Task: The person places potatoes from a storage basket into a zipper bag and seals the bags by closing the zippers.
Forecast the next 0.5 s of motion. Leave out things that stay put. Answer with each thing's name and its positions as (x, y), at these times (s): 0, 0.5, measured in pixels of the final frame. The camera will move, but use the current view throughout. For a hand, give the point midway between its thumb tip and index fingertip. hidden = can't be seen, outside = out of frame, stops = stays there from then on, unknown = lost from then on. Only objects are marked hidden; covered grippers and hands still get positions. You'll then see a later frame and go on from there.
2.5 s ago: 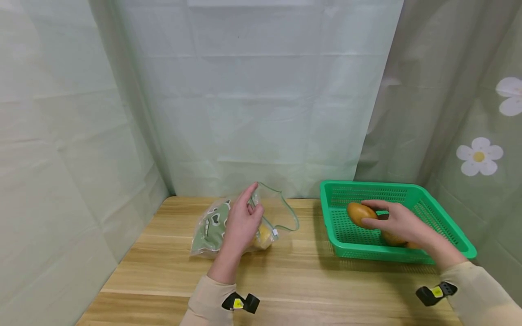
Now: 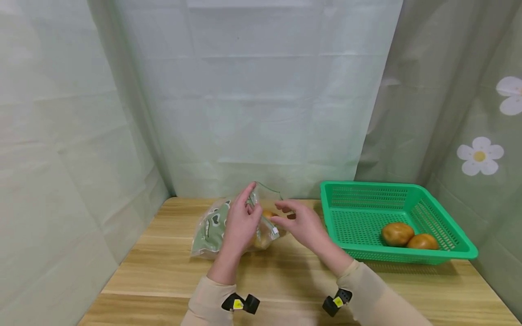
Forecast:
right hand: (264, 212) (291, 210)

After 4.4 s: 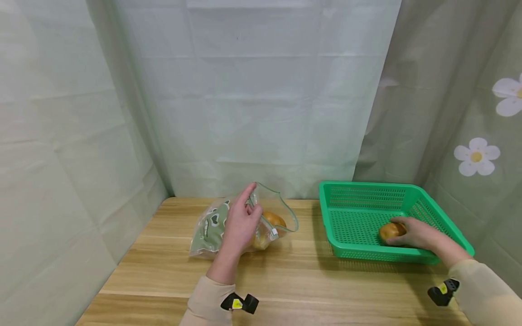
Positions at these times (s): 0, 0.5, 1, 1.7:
large round brown potato: (393, 233) (391, 225) (381, 213) (359, 203)
right hand: (382, 231) (380, 224) (366, 214) (347, 203)

